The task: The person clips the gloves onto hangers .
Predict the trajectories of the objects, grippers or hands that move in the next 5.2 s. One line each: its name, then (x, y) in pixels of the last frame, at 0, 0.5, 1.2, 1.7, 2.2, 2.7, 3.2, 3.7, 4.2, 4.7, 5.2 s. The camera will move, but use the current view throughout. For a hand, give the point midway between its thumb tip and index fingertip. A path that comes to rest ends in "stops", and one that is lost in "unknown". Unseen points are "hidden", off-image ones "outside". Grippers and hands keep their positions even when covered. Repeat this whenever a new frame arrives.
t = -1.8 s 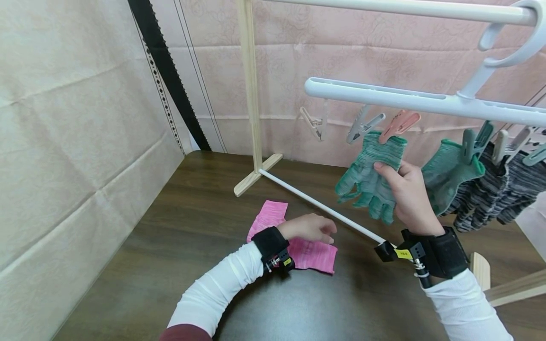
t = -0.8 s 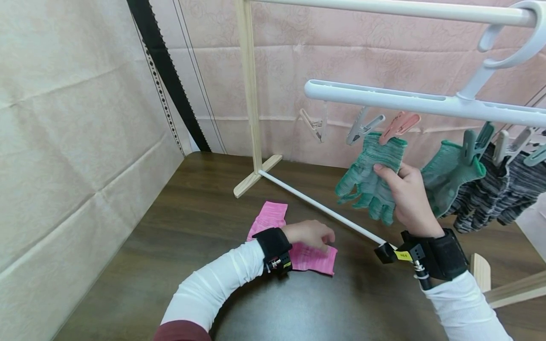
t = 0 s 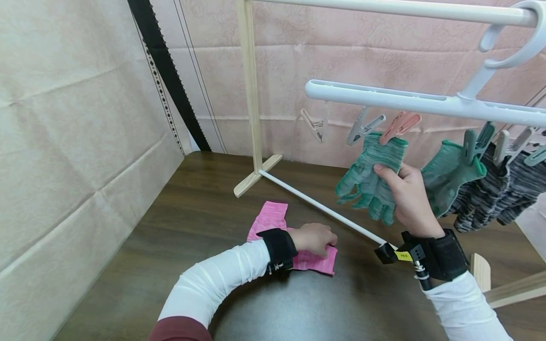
pink knit glove: (311, 258) (311, 259) (311, 260) (311, 260) (313, 257) (312, 253) (316, 248) (320, 241) (325, 232) (327, 228) (328, 228)
left hand: (326, 253) (327, 254) (326, 255) (328, 254) (332, 247) (331, 239) (330, 230) (328, 220) (328, 212) (328, 208) (328, 208)

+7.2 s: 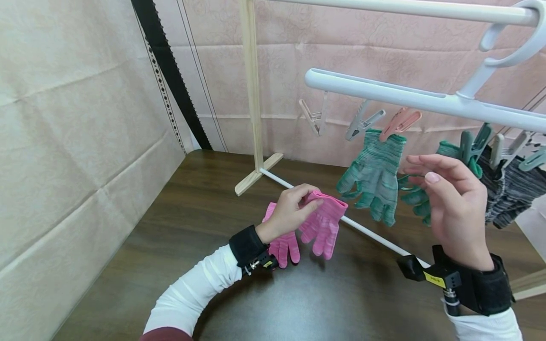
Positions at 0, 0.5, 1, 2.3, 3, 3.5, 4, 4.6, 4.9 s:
right hand: (421, 167) (420, 171) (398, 171) (377, 149) (370, 137) (368, 129) (366, 122) (368, 117) (367, 116)

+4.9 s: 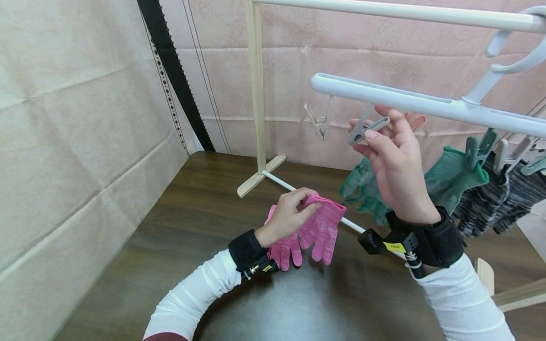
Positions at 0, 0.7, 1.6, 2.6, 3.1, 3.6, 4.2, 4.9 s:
pink knit glove: (322, 228) (323, 228) (326, 225) (336, 216) (342, 213) (343, 212) (345, 209) (339, 205)
pale blue hanger with clips: (467, 112) (467, 111) (469, 111) (479, 110) (474, 110) (470, 111) stops
left hand: (319, 204) (320, 203) (322, 201) (332, 190) (339, 185) (341, 184) (342, 176) (340, 173)
right hand: (369, 118) (365, 110) (361, 114) (358, 124) (356, 129) (351, 135) (350, 140) (349, 140)

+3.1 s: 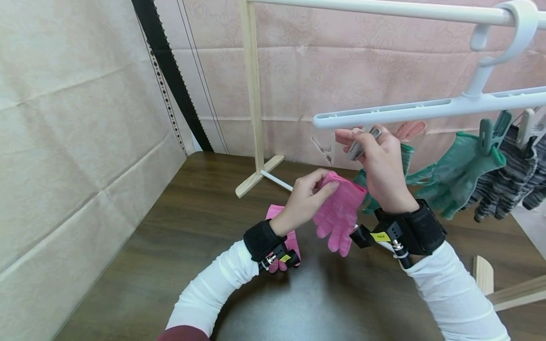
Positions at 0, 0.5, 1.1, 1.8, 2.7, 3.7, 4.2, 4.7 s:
pink knit glove: (339, 211) (340, 210) (342, 208) (336, 204) (338, 202) (344, 203) (343, 202) (341, 199)
left hand: (336, 183) (338, 182) (339, 174) (337, 171) (341, 169) (342, 169) (337, 172) (332, 178)
right hand: (352, 126) (346, 132) (346, 137) (345, 137) (346, 137) (348, 148) (344, 150) (342, 153)

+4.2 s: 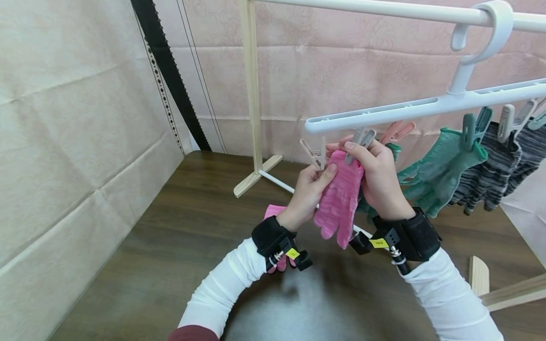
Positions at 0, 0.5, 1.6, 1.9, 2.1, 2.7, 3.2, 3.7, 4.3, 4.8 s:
left hand: (335, 167) (329, 173) (319, 185) (316, 189) (314, 191) (311, 193) (308, 194) (302, 195) (297, 202) (294, 206)

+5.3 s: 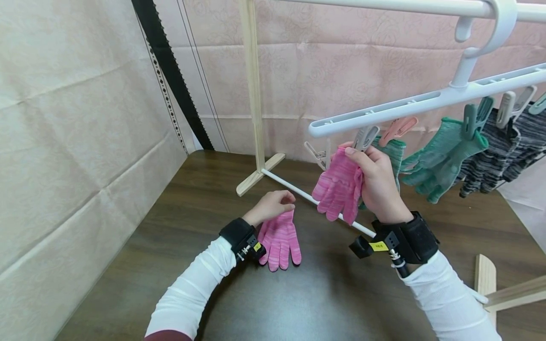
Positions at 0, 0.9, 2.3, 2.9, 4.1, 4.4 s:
pink knit glove: (279, 237) (279, 235) (278, 239) (281, 241) (290, 237) (289, 234)
left hand: (293, 204) (289, 208) (278, 212) (276, 215) (287, 206) (287, 201)

